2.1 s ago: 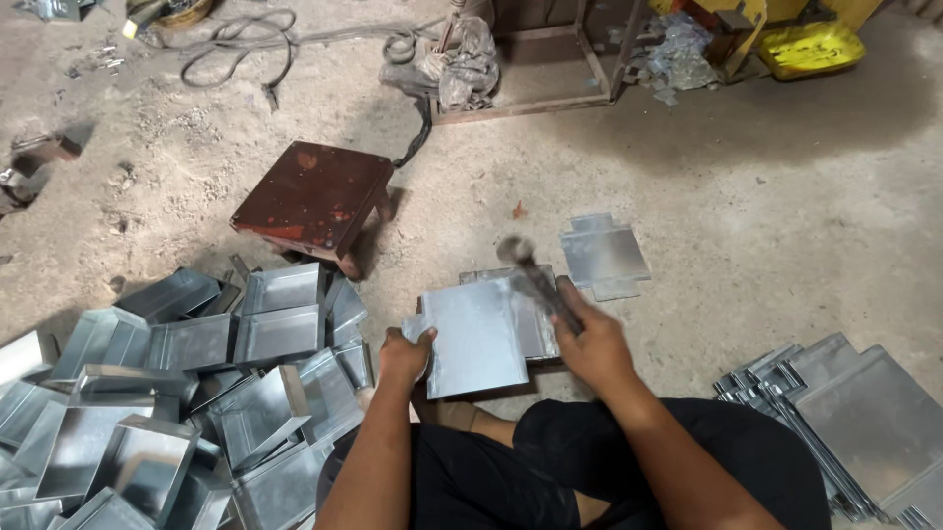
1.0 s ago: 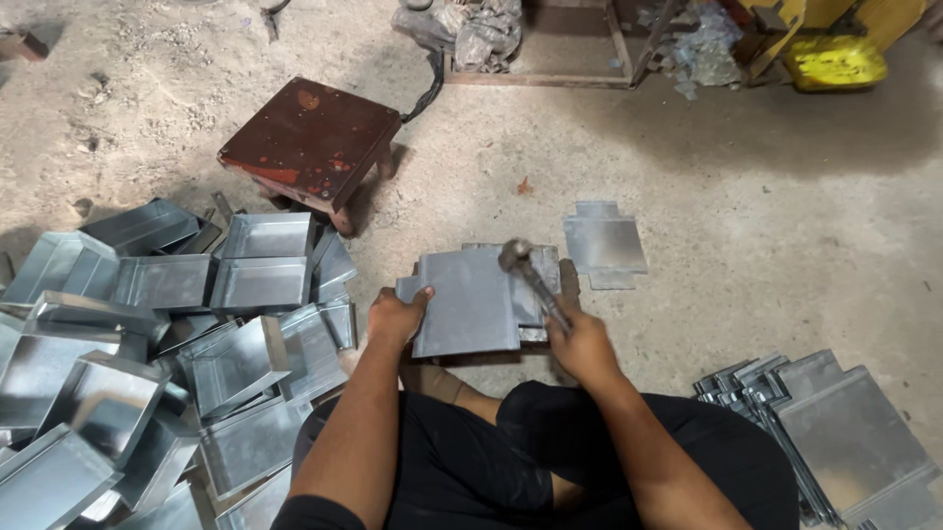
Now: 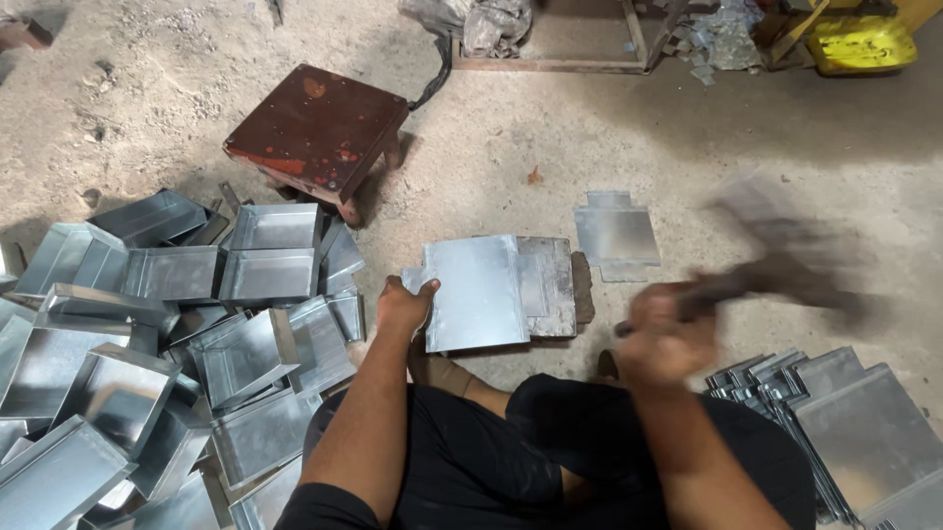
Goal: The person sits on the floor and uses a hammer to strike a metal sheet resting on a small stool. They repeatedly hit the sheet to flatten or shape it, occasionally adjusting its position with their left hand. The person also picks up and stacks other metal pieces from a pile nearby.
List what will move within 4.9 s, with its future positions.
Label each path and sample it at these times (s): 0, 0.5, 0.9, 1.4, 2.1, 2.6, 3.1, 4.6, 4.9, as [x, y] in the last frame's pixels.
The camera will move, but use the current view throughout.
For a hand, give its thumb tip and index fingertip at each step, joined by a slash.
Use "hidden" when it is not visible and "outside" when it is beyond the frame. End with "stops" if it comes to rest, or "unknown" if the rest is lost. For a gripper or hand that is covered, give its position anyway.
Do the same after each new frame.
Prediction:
metal hammer: [744, 280] [785, 219] [579, 226] [549, 273] [587, 231] [551, 277] [635, 278] [642, 215] [581, 285]
right hand: [651, 299]/[670, 273] [677, 290]/[697, 255] [589, 292]/[605, 261] [565, 310]/[573, 280] [597, 298]/[612, 264] [561, 294]/[575, 254] [603, 296]/[617, 276] [624, 272]/[641, 243] [580, 305]/[588, 288]

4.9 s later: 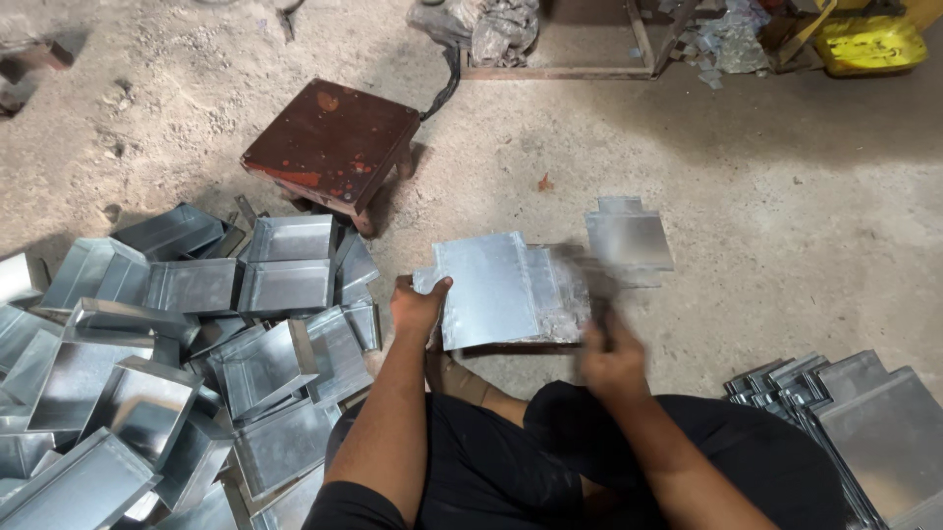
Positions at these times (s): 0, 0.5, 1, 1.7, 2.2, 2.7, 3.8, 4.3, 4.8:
metal hammer: [595, 297] [734, 307] [783, 252] [626, 302] [702, 279] [656, 242] [589, 255] [557, 277] [556, 297]
flat notched metal sheet: [486, 291] [482, 295] [480, 296] [478, 290] [472, 288] [465, 286] [463, 285] [462, 278] [460, 275]
left hand: [450, 285]/[410, 284] [446, 286]/[405, 285] [441, 285]/[403, 288] [439, 283]/[399, 285] [434, 279]/[392, 282] [428, 280]/[388, 281] [423, 278]/[384, 281] stops
right hand: [595, 316]/[602, 300] [659, 316]/[668, 301] [682, 297]/[693, 268] [598, 334]/[610, 309] [642, 310]/[657, 287] [629, 306]/[638, 279] [603, 321]/[610, 292] [581, 332]/[586, 303] [574, 353]/[578, 330]

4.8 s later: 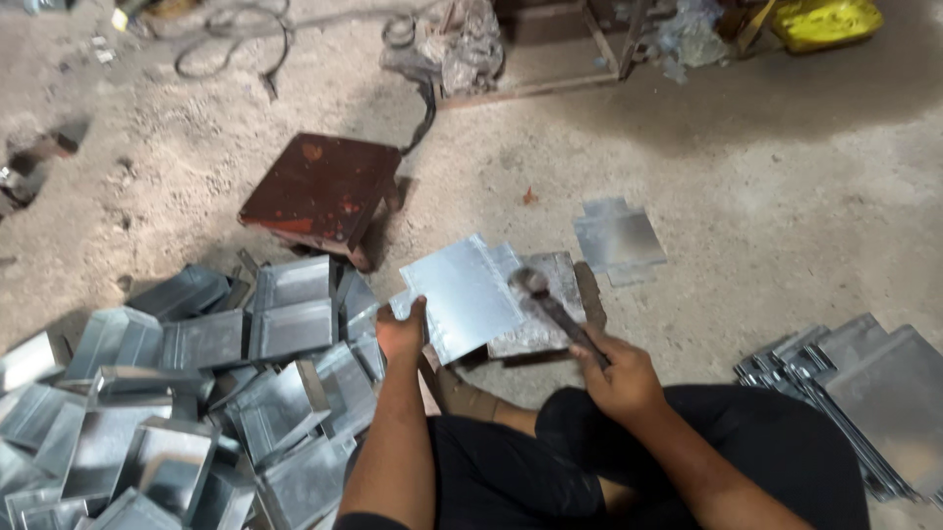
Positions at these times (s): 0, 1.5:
metal hammer: [553, 308] [541, 266]
flat notched metal sheet: [461, 299] [484, 328]
left hand: [423, 303]/[391, 311] [445, 317]/[407, 319]
right hand: [577, 359]/[578, 336] [559, 307]/[563, 281]

